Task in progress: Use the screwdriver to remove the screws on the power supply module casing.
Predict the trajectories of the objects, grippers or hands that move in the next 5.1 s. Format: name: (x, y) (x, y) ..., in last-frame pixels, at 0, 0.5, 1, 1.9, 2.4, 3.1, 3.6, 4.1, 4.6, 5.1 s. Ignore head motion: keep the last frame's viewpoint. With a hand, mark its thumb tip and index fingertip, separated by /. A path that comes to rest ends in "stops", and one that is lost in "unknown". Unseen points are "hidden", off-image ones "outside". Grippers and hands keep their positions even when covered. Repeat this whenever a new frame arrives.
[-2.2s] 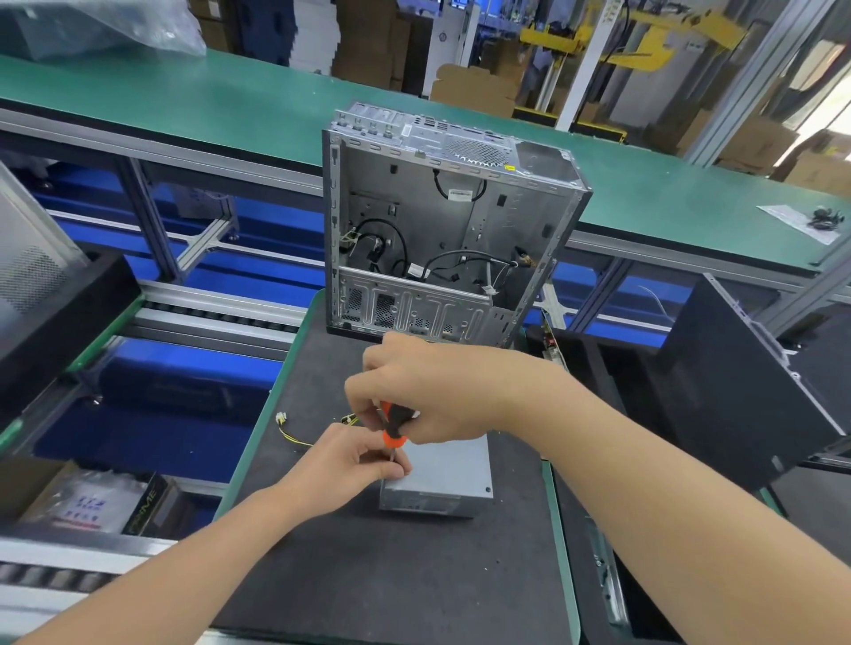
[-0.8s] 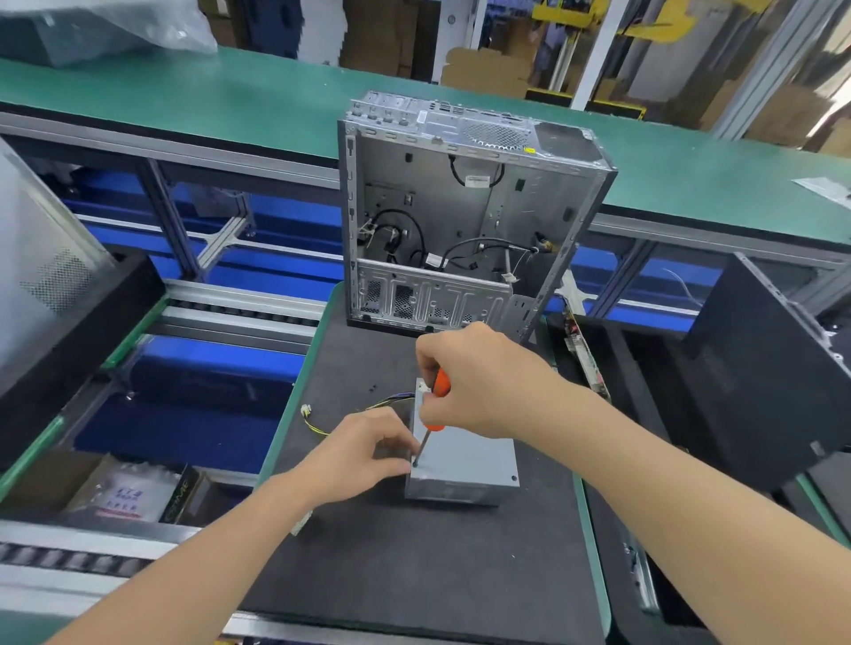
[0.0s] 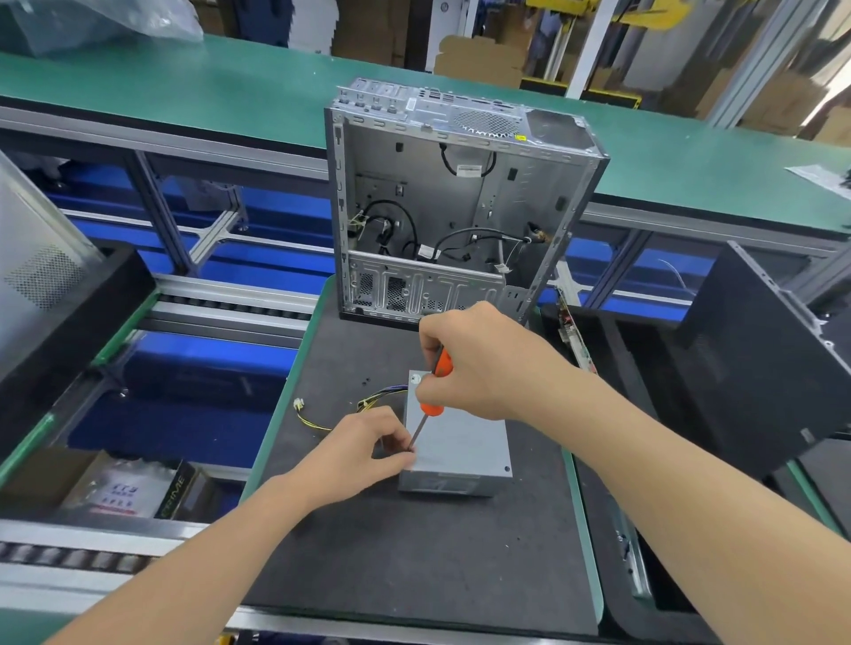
orange and black screwdriver: (435, 392) (457, 368) (476, 368) (556, 426) (554, 425) (555, 426) (548, 430) (545, 419) (563, 413) (559, 426)
small black screw: (410, 450) (354, 378) hidden hidden hidden hidden hidden hidden hidden hidden
left hand: (413, 460)/(409, 458) (355, 382)/(355, 379) (392, 358)/(404, 351) (515, 453)/(535, 456) (511, 451)/(529, 456) (508, 463)/(515, 468) (511, 462)/(524, 475) (506, 464)/(507, 470) (512, 463)/(522, 468) (514, 461)/(528, 466)
right hand: (424, 382)/(437, 365) (448, 360)/(468, 349) (471, 358)/(488, 347) (543, 402)/(557, 400) (539, 406)/(554, 401) (545, 420)/(564, 408) (533, 366)/(568, 373) (541, 426)/(543, 407) (559, 413)/(571, 403) (542, 373)/(594, 388)

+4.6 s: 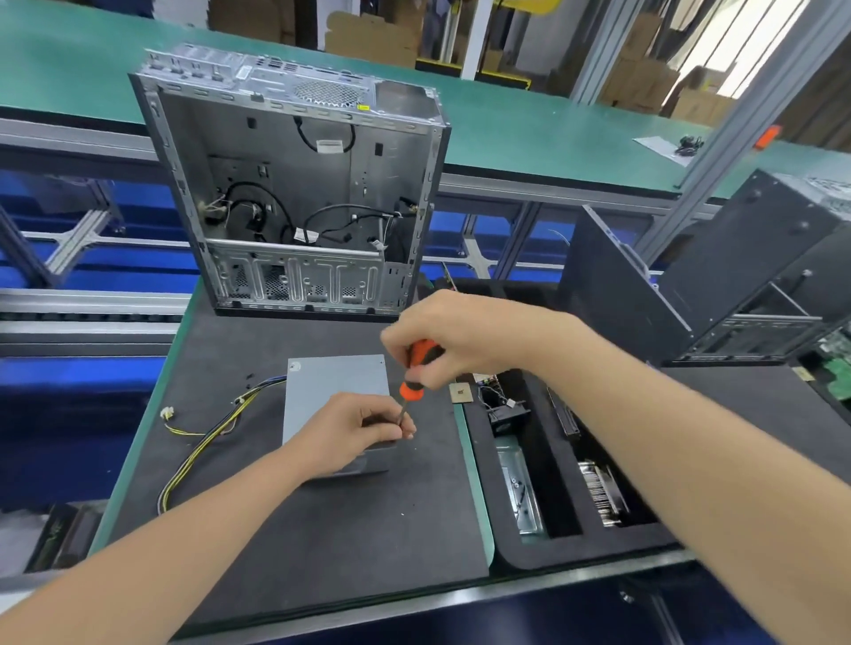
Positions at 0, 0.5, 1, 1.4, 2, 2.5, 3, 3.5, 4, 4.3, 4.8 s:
orange and black screwdriver: (416, 375) (419, 388) (414, 386) (403, 389) (408, 397) (406, 382) (409, 380) (417, 393) (417, 381) (423, 389) (411, 383)
right hand: (413, 375)/(422, 364) (401, 340)/(445, 347) (415, 394)/(413, 380) (387, 368)/(413, 359) (383, 345)/(430, 353) (415, 389)/(405, 382) (410, 385)/(413, 374) (379, 329)/(450, 348) (454, 359)/(422, 379) (382, 343)/(456, 348) (426, 380)/(398, 383)

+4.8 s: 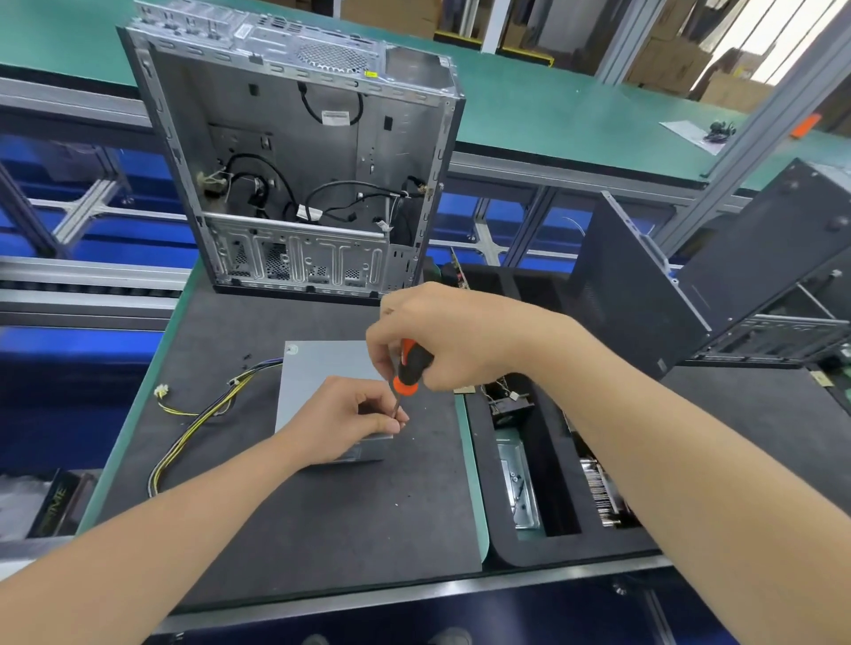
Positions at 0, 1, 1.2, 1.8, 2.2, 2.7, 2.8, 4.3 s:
left hand: (394, 425)/(392, 426) (395, 427)/(396, 426) (396, 427)/(395, 426) (397, 429)/(396, 428) (394, 428)/(395, 427) (397, 427)/(394, 425) (396, 426)/(393, 425) (372, 401)/(396, 399)
right hand: (425, 373)/(395, 375) (372, 339)/(444, 343) (391, 345)/(410, 339) (375, 327)/(440, 340) (439, 368)/(399, 383) (389, 347)/(413, 341) (402, 372)/(399, 361) (385, 340)/(408, 335)

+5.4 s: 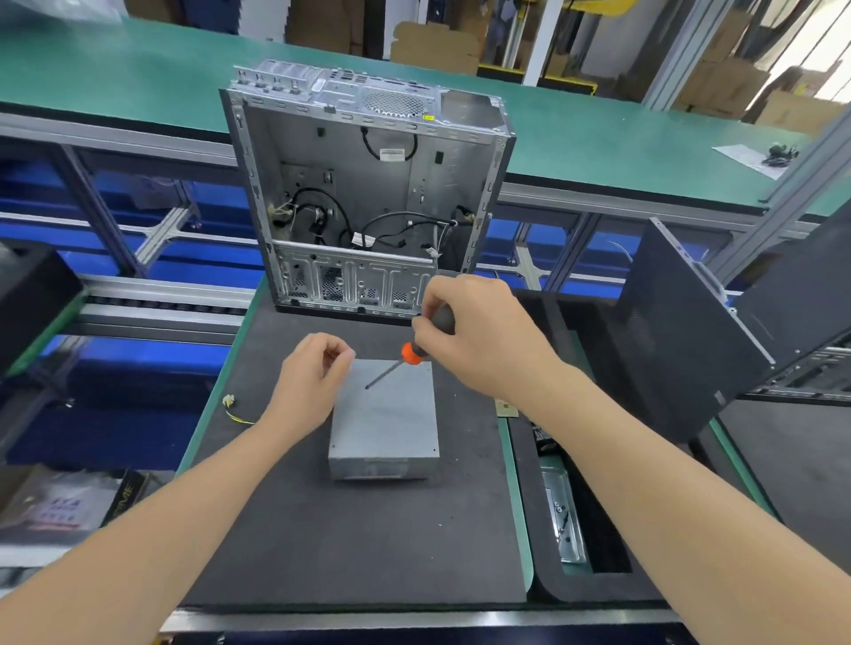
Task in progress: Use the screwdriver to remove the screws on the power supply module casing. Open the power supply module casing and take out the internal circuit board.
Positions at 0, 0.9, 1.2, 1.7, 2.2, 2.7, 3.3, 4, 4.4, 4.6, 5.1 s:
orange and black screwdriver: (420, 346) (367, 309) (374, 313) (456, 365) (473, 453) (462, 487) stops
gray metal power supply cover: (384, 410) (384, 410) (384, 410) (384, 410) (384, 410) (392, 419) (390, 415) (384, 397) stops
small black screw: (348, 352) (305, 378) hidden hidden hidden hidden hidden hidden hidden hidden hidden
left hand: (345, 352)/(347, 358) (302, 383)/(305, 380) (295, 361)/(305, 360) (402, 418)/(400, 378) (425, 463)/(411, 387) (373, 473)/(334, 402) (375, 404)/(352, 410) (351, 372)/(341, 406) (350, 362)/(335, 390) (351, 359)/(337, 390) (364, 371)/(356, 393)
right hand: (420, 319)/(433, 326) (391, 300)/(393, 308) (398, 302)/(401, 310) (459, 359)/(472, 368) (464, 452)/(476, 443) (419, 487)/(434, 375) (414, 411)/(412, 389) (410, 379)/(417, 400) (416, 372)/(421, 408) (415, 370)/(441, 411) (407, 383)/(407, 398)

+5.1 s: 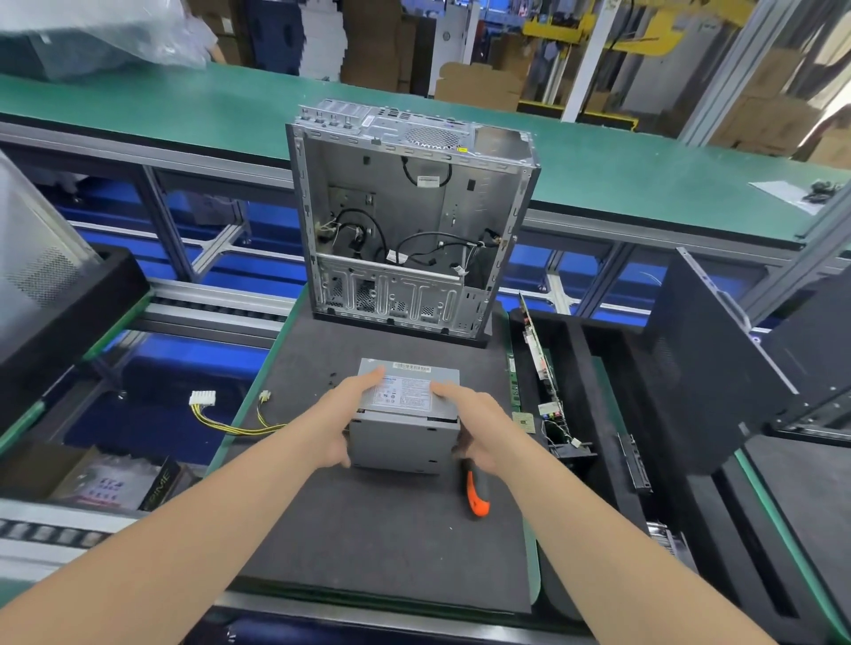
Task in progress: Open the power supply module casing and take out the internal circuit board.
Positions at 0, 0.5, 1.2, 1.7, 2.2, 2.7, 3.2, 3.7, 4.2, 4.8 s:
power supply unit with circuit board and cables: (406, 420) (406, 436) (407, 430) (409, 406) (403, 421) (402, 422) (386, 421) (390, 435) (383, 475) (385, 486)
gray metal power supply cover: (407, 392) (406, 431) (407, 429) (408, 408) (403, 415) (402, 418) (381, 415) (387, 435) (385, 456) (389, 471)
left hand: (390, 373)/(381, 395) (367, 382)/(374, 398) (374, 416)/(359, 395) (369, 412)/(350, 386) (368, 360)/(363, 353) (365, 372)/(358, 357) (381, 457)/(357, 368) (359, 429)/(325, 383) (404, 487)/(389, 386) (373, 527)/(402, 413)
right hand: (428, 386)/(428, 402) (440, 400)/(447, 407) (431, 425)/(457, 391) (429, 427)/(455, 377) (450, 369)/(442, 380) (438, 385)/(445, 370) (389, 455)/(387, 356) (388, 431)/(401, 356) (401, 456)/(413, 441) (397, 522)/(393, 397)

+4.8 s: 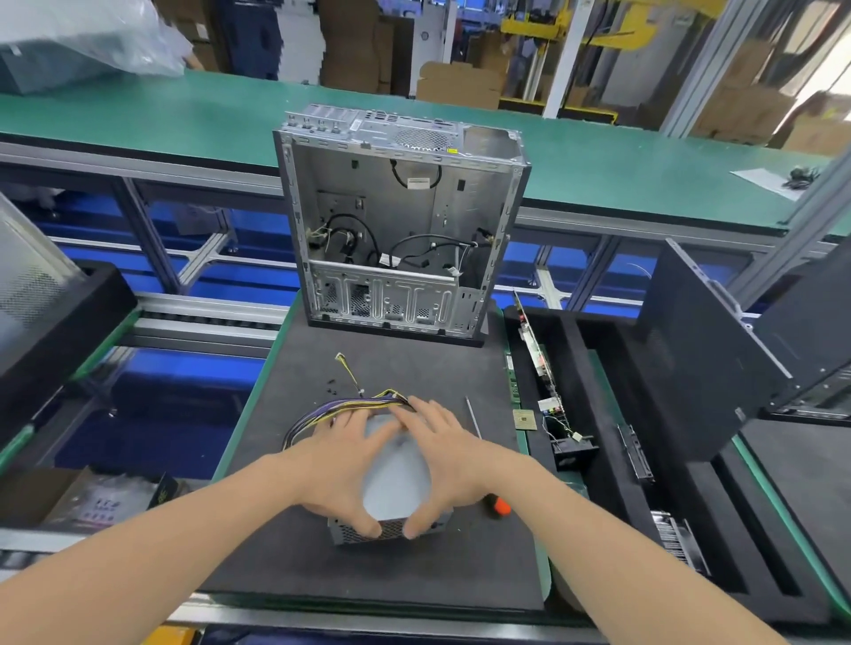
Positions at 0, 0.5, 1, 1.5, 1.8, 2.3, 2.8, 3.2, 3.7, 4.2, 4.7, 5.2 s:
gray metal power supply cover: (394, 476) (390, 472) (392, 459) (387, 388) (394, 358) (346, 319) (282, 335) (277, 340) (273, 347) (303, 360) (312, 357) (315, 353)
left hand: (382, 534)/(404, 417) (376, 528)/(396, 429) (375, 512)/(396, 421) (372, 425)/(396, 351) (341, 366)/(362, 307) (289, 338)/(301, 297) (231, 350)/(240, 340) (222, 350)/(232, 350) (226, 358)/(232, 360) (254, 366)/(258, 370) (262, 360)/(273, 363) (298, 397)/(295, 399)
right hand: (405, 527)/(394, 401) (417, 517)/(387, 412) (419, 504)/(394, 419) (416, 427)/(394, 357) (427, 341)/(410, 345) (410, 298)/(383, 325) (336, 361)/(341, 361) (324, 390)/(331, 355) (330, 387)/(333, 377) (347, 408)/(349, 403) (357, 408)/(357, 404) (330, 407)/(353, 396)

